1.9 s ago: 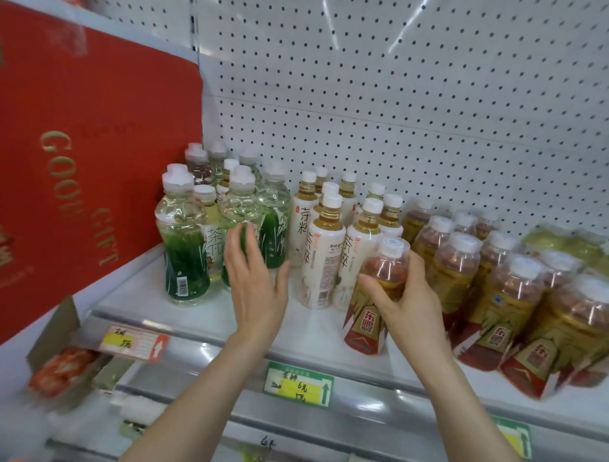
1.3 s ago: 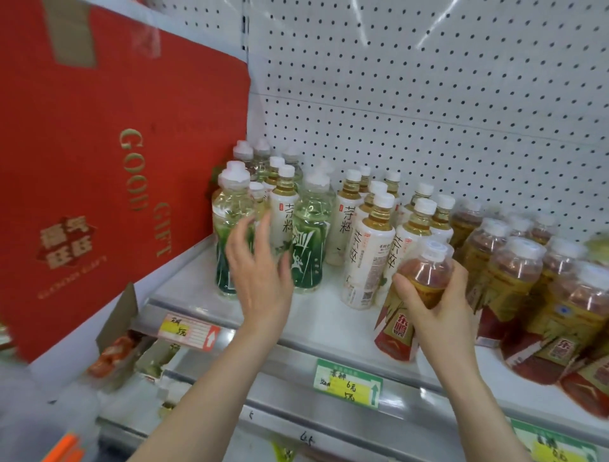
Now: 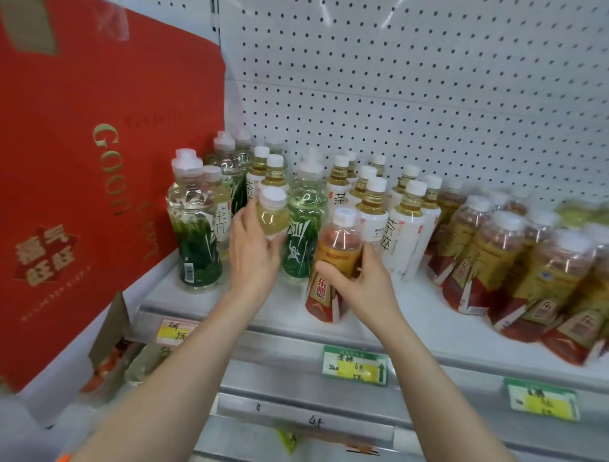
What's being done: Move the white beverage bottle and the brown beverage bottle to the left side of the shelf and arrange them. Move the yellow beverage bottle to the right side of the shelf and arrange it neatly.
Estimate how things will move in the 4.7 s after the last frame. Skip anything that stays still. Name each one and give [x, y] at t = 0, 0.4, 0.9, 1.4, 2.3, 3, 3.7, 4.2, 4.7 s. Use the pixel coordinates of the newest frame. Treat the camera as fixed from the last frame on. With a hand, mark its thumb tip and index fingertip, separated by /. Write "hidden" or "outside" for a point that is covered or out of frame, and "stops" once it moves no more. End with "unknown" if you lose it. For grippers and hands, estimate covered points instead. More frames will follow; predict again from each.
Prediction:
brown drink bottle with gold and red label: [333, 267] [356, 264] [517, 304] [508, 287] stops
yellow tea bottle with grapefruit label: [272, 224] [270, 249] [455, 293] [595, 376] outside outside outside outside outside
left hand: [281, 234]/[251, 196] [287, 241]/[251, 202] [458, 286]/[424, 237] [576, 350]/[546, 298] outside outside outside outside outside
right hand: [317, 266]/[340, 239] [341, 260]/[368, 231] [511, 302]/[530, 267] [535, 305]/[569, 259] outside outside outside outside outside

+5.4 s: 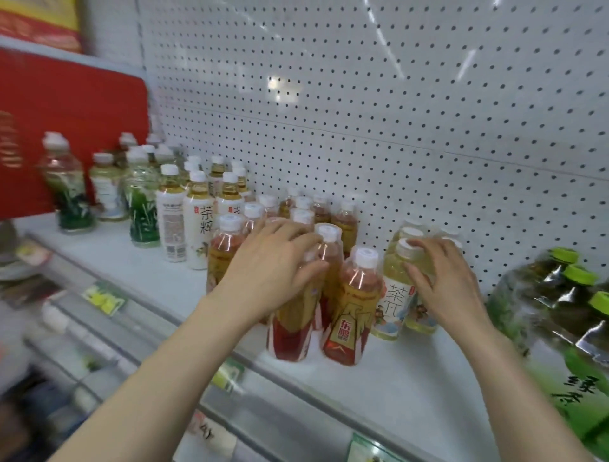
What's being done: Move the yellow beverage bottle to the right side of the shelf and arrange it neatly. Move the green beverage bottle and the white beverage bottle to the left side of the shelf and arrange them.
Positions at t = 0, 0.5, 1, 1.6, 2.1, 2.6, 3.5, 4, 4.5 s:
yellow tea bottle with grapefruit label: [108, 188] [108, 188] [108, 188] [101, 194] [98, 217] [136, 227] [112, 218] [159, 243] [182, 249]
green sports drink bottle: [67, 186] [67, 186] [67, 186] [55, 183] [80, 177] [40, 175] stops
green sports drink bottle: [143, 198] [143, 198] [143, 198] [143, 198] [143, 198] [143, 197] [69, 164] stops
white-label tea bottle: hidden hidden hidden [50, 152] [50, 152] [50, 152] [50, 152] [107, 182] [117, 204]
left hand: [328, 260]/[316, 240] [179, 240]/[191, 217] [18, 215]/[17, 187] [60, 201]/[42, 171] [88, 196]/[80, 175] [139, 201]/[125, 165] [70, 187]/[45, 148] [131, 190]/[120, 163] [124, 196]/[134, 177]
right hand: [407, 266]/[411, 245] [294, 180]/[307, 173] [73, 178]/[83, 158] [84, 158]/[94, 153] [78, 178]/[94, 169] [118, 190]/[134, 179] [96, 184]/[108, 171] [147, 204]/[161, 191] [175, 209]/[188, 199]

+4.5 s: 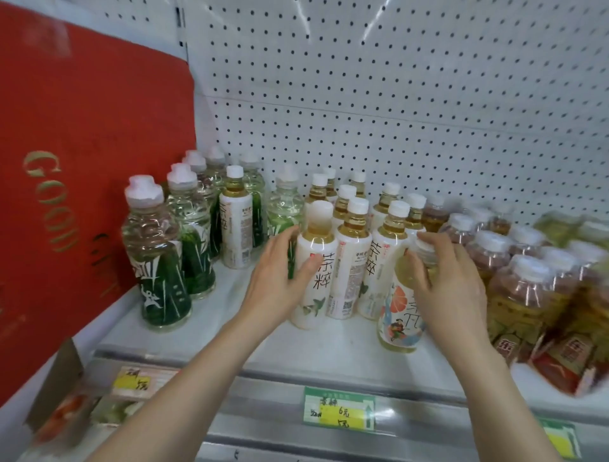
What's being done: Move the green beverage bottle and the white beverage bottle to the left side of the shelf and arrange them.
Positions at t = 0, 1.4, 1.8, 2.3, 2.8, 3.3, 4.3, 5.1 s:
green sports drink bottle: [155, 255] [155, 255] [155, 255] [154, 249] [240, 242] [244, 232] [233, 230] [227, 232]
green sports drink bottle: [285, 210] [232, 257] [254, 235] [231, 210] [233, 196] [236, 184] stops
white-label tea bottle: [236, 217] [278, 232] [297, 226] stops
left hand: [319, 253]/[297, 218] [251, 226]/[231, 192] [271, 207]/[250, 183] [173, 237]/[129, 209] [258, 229]/[222, 196] [192, 178]/[184, 166] [198, 176]/[175, 165] [184, 179]/[180, 158]
right hand: [415, 257]/[421, 239] [279, 187]/[276, 187] [246, 170]/[242, 168] [225, 172]/[220, 160] [223, 171]/[229, 179] [248, 190]/[229, 177] [221, 181]/[210, 171] [212, 182]/[206, 175]

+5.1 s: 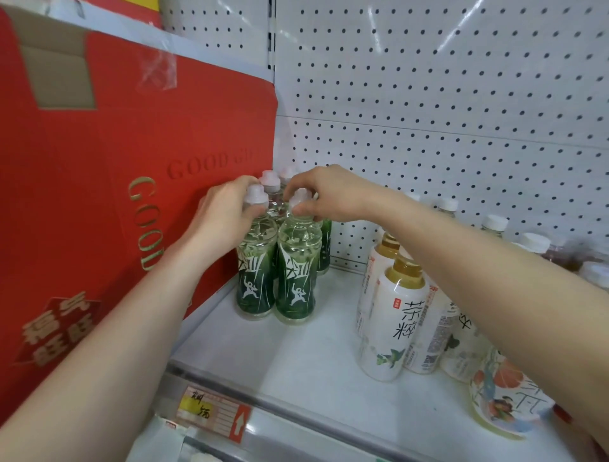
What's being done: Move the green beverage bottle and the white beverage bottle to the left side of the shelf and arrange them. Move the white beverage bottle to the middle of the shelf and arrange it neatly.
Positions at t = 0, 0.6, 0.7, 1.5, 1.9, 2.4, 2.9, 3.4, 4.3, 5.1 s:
white-label tea bottle: [396, 314] [396, 314] [396, 314] [396, 314] [396, 314] [396, 314] [396, 314] [396, 314] [418, 330] [487, 350]
white-label tea bottle: [378, 271] [378, 271] [378, 271] [389, 259] [390, 257] [392, 254] [410, 246] stops
white-label tea bottle: [466, 343] [466, 343] [466, 343] [466, 343] [466, 343] [466, 343] [466, 343] [466, 343] [466, 343] [554, 304]
white-label tea bottle: hidden hidden hidden [530, 281] [530, 281] [530, 281] [530, 281] [530, 281] hidden [549, 277]
white-label tea bottle: hidden hidden hidden [481, 251] [481, 251] [462, 249] [453, 245] [461, 245] [461, 245] hidden
left hand: [264, 205]/[261, 183] [260, 204]/[255, 179] [256, 200]/[252, 166] [399, 236]/[412, 220] [404, 242]/[416, 217] [398, 242]/[419, 221] [396, 215]/[380, 219] [382, 223]/[391, 233] [437, 276]/[435, 243] [542, 268]/[522, 251]
right hand: [291, 209]/[285, 201] [285, 210]/[285, 190] [307, 192]/[306, 166] [427, 233]/[423, 218] [464, 221]/[469, 199] [455, 239]/[456, 225] [446, 236]/[458, 233] [469, 213]/[470, 217] [513, 270]/[498, 240] [543, 242]/[552, 232]

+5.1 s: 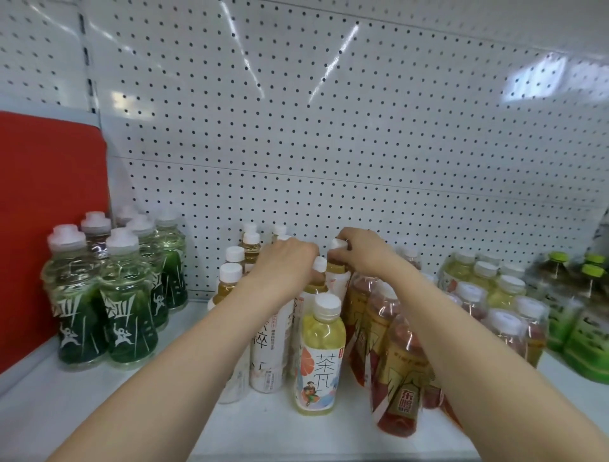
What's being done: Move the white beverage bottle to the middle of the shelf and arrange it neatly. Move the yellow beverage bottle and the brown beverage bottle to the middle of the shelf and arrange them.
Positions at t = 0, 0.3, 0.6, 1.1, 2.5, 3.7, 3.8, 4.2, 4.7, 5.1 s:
yellow tea bottle with grapefruit label: [319, 355] [319, 355] [319, 355] [319, 355] [319, 355] [319, 355] [319, 355] [334, 356] [549, 375] outside
white-label tea bottle: [309, 295] [322, 262] [294, 196] [213, 323] [226, 365] stops
white-label tea bottle: [337, 276] [354, 223] [379, 193] [278, 331] [275, 350] stops
left hand: [321, 271]/[311, 260] [326, 226]/[318, 216] [270, 116]/[273, 110] [214, 243]/[223, 236] [251, 359]/[224, 298] [219, 257]/[223, 235] [222, 263]/[234, 244] [240, 304]/[243, 265] [453, 330]/[451, 302] [594, 333]/[556, 308]
right hand: [328, 251]/[337, 243] [367, 182]/[374, 182] [420, 125]/[412, 130] [277, 256]/[274, 259] [300, 286]/[300, 300] [308, 251]/[309, 250] [320, 277]/[322, 273] [327, 316]/[336, 307] [577, 296]/[557, 299] [606, 299]/[594, 291]

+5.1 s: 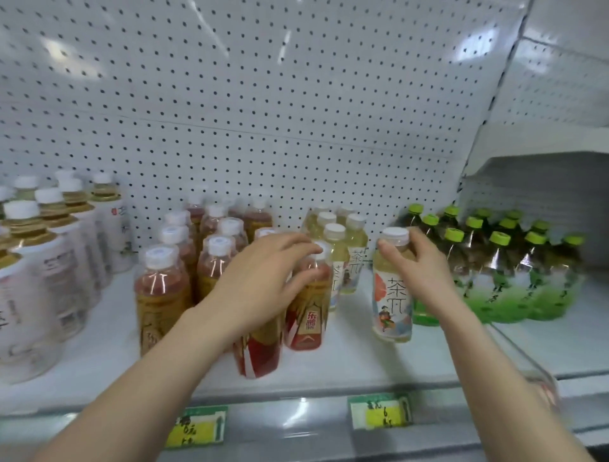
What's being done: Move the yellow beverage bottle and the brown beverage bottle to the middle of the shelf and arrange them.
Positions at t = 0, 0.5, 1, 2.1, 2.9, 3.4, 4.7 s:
brown drink bottle with gold and red label: [162, 305] [162, 305] [162, 305] [162, 305] [162, 305] [162, 305] [164, 291]
yellow tea bottle with grapefruit label: [392, 286] [360, 268] [343, 267] stops
brown drink bottle with gold and red label: hidden hidden [224, 296] [224, 296] [224, 296] [220, 286] [198, 271]
brown drink bottle with gold and red label: [259, 333] [259, 333] [259, 333] [259, 333] [259, 333] [259, 333] [263, 313]
brown drink bottle with gold and red label: [178, 250] [178, 250] [178, 250] [178, 250] [178, 250] [173, 240] [171, 239]
brown drink bottle with gold and red label: hidden hidden hidden [176, 225] [182, 220] [172, 212] hidden
brown drink bottle with gold and red label: hidden hidden [259, 217] [256, 230] [252, 228] hidden hidden
left hand: [322, 267]/[321, 246] [297, 281]/[305, 266] [199, 208]/[201, 204] [187, 209]/[180, 204] [186, 210]/[190, 193] [182, 230]/[183, 213] [187, 256]/[167, 225]
right hand: [377, 238]/[386, 233] [357, 240]/[364, 235] [286, 211]/[283, 206] [251, 219]/[259, 206] [254, 221]/[243, 197] [206, 240]/[225, 238] [233, 299]/[240, 253]

